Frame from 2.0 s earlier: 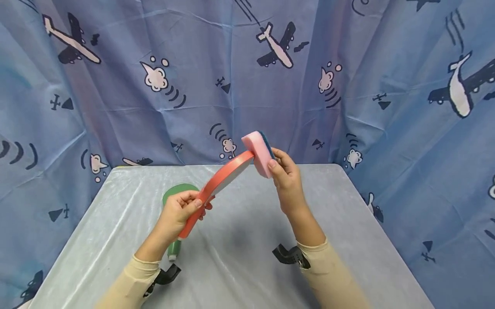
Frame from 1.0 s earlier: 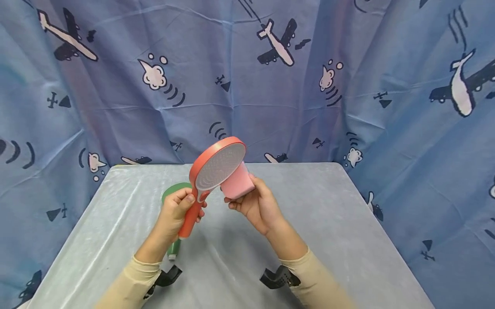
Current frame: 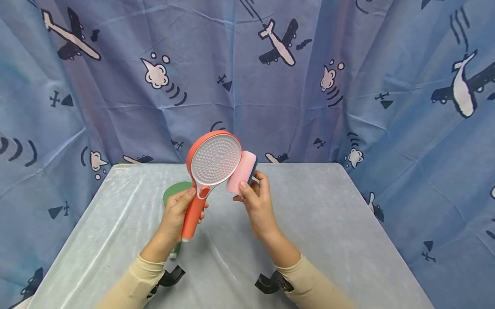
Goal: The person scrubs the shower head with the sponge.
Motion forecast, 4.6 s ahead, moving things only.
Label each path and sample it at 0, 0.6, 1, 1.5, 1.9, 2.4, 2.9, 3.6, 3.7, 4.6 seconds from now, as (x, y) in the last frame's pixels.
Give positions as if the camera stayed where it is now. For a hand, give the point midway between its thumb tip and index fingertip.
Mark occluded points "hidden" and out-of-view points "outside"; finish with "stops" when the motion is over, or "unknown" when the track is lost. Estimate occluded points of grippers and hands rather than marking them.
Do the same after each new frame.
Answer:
red shower head: (209, 174) (211, 177) (215, 179) (224, 187) (218, 182) (228, 190) (229, 194) (232, 196) (232, 195) (221, 186)
pink and teal sponge: (243, 173) (252, 162) (237, 192) (263, 170) (238, 190) (261, 168) (250, 179) (259, 170) (251, 176) (246, 179)
left hand: (208, 192) (210, 193) (215, 195) (220, 202) (220, 199) (225, 205) (227, 207) (230, 208) (229, 208) (220, 198)
right hand: (253, 177) (260, 175) (250, 196) (269, 179) (248, 195) (267, 178) (259, 185) (265, 180) (259, 185) (254, 187)

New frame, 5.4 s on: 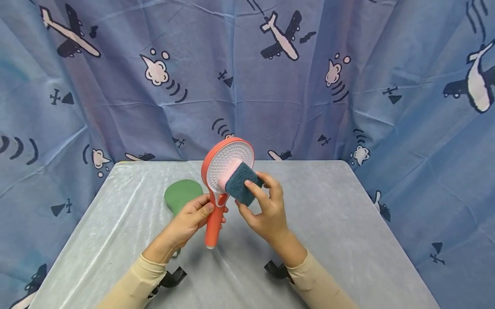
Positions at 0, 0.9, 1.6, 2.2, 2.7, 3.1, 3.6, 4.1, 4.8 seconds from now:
red shower head: (219, 184) (215, 177) (202, 181) (205, 183) (204, 185) (202, 182) (200, 180) (198, 179) (191, 171)
pink and teal sponge: (241, 182) (228, 195) (225, 194) (227, 194) (227, 193) (237, 185) (244, 181) (241, 184) (254, 175)
left hand: (228, 201) (226, 200) (219, 195) (207, 184) (204, 188) (196, 182) (194, 181) (188, 178) (179, 174)
right hand: (251, 192) (241, 202) (237, 202) (238, 201) (237, 200) (245, 192) (249, 188) (248, 190) (267, 176)

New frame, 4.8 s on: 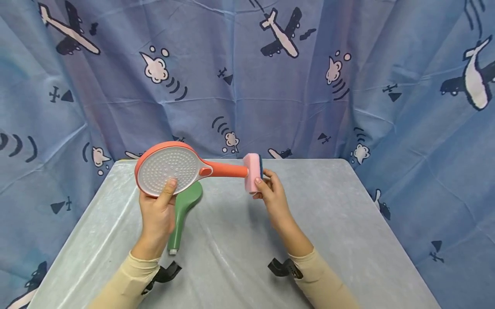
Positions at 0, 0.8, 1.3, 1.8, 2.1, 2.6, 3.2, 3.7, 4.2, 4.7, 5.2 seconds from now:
red shower head: (189, 169) (209, 168) (208, 173) (212, 181) (210, 180) (210, 182) (209, 181) (206, 179) (206, 177) (207, 169) (209, 169)
pink and teal sponge: (253, 173) (274, 161) (272, 161) (241, 178) (261, 167) (245, 175) (245, 175) (277, 161) stops
left hand: (177, 172) (196, 180) (200, 184) (207, 187) (204, 186) (205, 187) (202, 185) (197, 183) (193, 182) (168, 167) (178, 165)
right hand: (265, 174) (286, 164) (283, 164) (251, 185) (266, 174) (256, 181) (257, 182) (289, 163) stops

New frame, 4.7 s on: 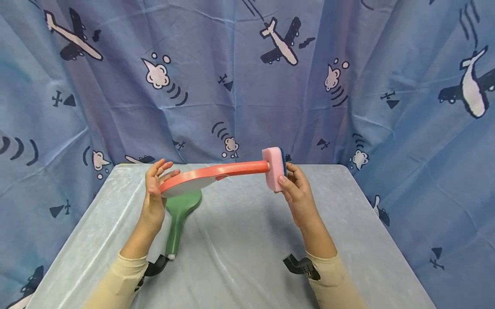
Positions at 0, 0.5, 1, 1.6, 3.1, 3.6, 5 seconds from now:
red shower head: (207, 174) (209, 175) (213, 187) (214, 182) (217, 182) (216, 183) (220, 192)
pink and teal sponge: (275, 169) (277, 168) (278, 167) (279, 164) hidden (243, 181) (265, 174)
left hand: (168, 172) (177, 170) (190, 188) (196, 187) (202, 192) (204, 195) (209, 202)

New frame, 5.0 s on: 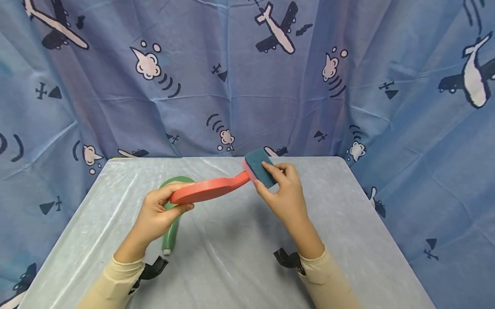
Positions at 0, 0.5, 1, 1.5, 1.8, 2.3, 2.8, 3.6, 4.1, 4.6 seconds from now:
red shower head: (214, 187) (211, 188) (210, 187) (207, 185) (205, 184) (194, 184) (193, 188) (195, 182) (209, 191) (220, 196)
pink and teal sponge: (261, 168) (265, 166) (265, 166) (247, 174) (250, 173) (236, 182) (225, 189) (229, 185) (247, 178) (264, 180)
left hand: (203, 199) (198, 199) (194, 197) (191, 194) (186, 190) (176, 180) (172, 170) (180, 170) (200, 166) (216, 171)
right hand: (266, 173) (270, 170) (272, 169) (256, 179) (257, 177) (246, 187) (234, 193) (240, 188) (258, 183) (273, 184)

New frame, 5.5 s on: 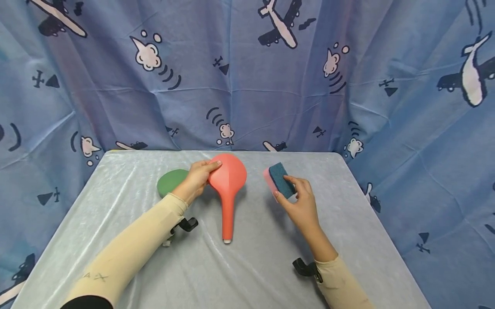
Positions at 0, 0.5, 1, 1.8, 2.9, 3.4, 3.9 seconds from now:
pink and teal sponge: (280, 181) (279, 183) (279, 183) (277, 185) (273, 188) (271, 193) (269, 198)
left hand: (229, 163) (232, 165) (232, 168) (228, 175) (225, 173) (222, 173) (201, 182)
right hand: (287, 184) (287, 186) (286, 186) (284, 188) (281, 192) (280, 196) (279, 200)

